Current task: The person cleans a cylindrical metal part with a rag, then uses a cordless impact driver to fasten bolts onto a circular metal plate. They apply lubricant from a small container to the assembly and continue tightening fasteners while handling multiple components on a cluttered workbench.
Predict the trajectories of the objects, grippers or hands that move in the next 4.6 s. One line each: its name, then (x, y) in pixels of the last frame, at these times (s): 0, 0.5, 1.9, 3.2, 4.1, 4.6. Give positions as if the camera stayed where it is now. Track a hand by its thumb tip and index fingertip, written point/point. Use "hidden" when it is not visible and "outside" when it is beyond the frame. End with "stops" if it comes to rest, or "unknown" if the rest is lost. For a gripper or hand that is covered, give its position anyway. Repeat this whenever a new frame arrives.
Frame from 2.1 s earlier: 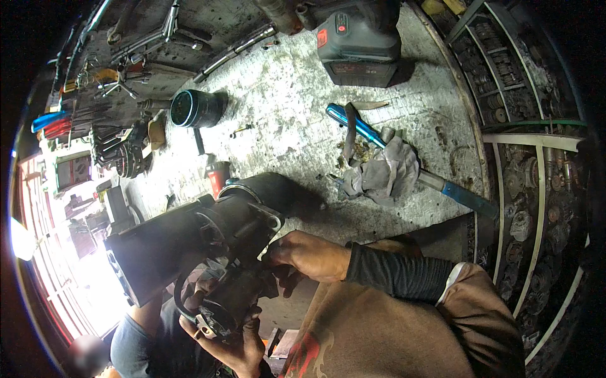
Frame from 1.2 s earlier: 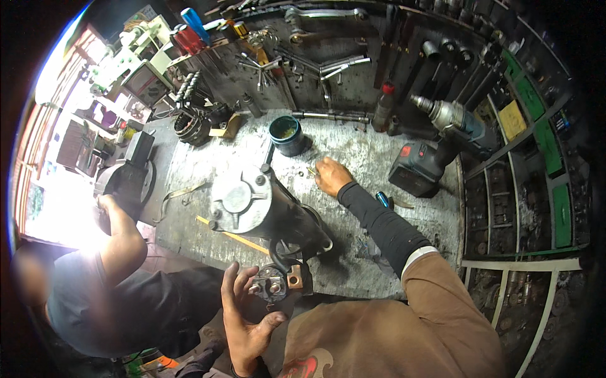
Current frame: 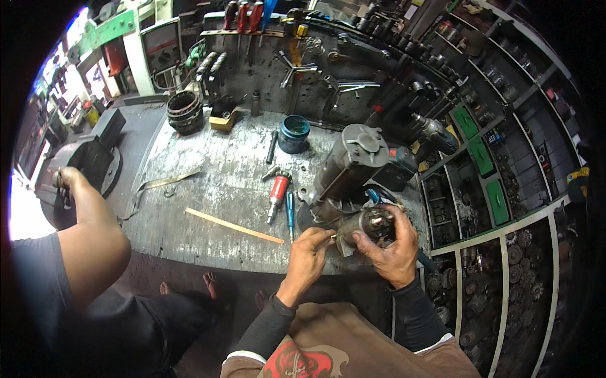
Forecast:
starter motor with solenoid: (348, 184) (351, 188) (348, 194) (330, 194) (306, 188) (368, 215)
left hand: (330, 242)/(332, 233) (334, 244)/(334, 231) (326, 238)/(333, 239) (321, 240)/(327, 241) (348, 188)/(323, 134) (410, 186)/(381, 158)
right hand: (354, 236)/(382, 206) (358, 241)/(382, 211) (350, 246)/(378, 215) (346, 243)/(374, 213) (312, 250)/(348, 224) (406, 269)/(423, 233)

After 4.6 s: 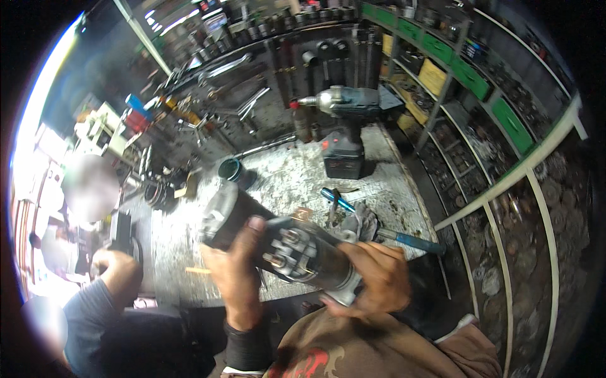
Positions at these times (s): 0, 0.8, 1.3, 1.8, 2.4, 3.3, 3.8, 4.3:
starter motor with solenoid: (279, 246) (346, 252) (346, 234) hidden hidden hidden hidden hidden
left hand: (257, 224)/(232, 203) (321, 260)/(313, 269) (349, 245)/(348, 235) (361, 249)/(355, 243) (360, 256)/(356, 248) (354, 254)/(351, 248) (354, 263)/(348, 254) (347, 262)/(339, 255)
right hand: (327, 297)/(344, 249) (365, 268)/(373, 239) (368, 268)/(361, 227) (387, 259)/(389, 239) (389, 246)/(388, 245) (380, 243)/(380, 242) (417, 253)/(416, 261) (410, 259)/(408, 267)

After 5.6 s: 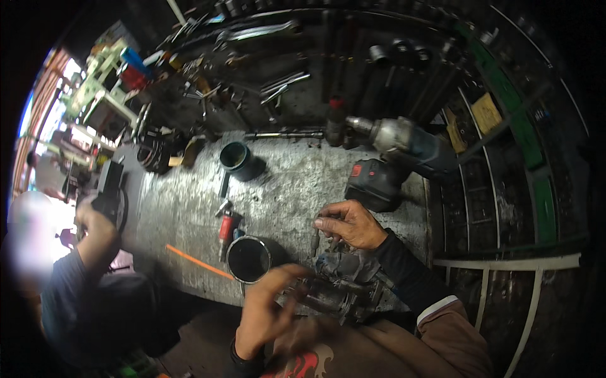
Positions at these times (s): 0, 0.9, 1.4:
cordless impact driver: (396, 165) (418, 177) (415, 180)
left hand: (305, 293)/(309, 266) (387, 118)/(391, 135) (320, 220)/(316, 217)
right hand: (319, 225)/(318, 228) (423, 180)/(421, 167) (427, 183)/(424, 158)

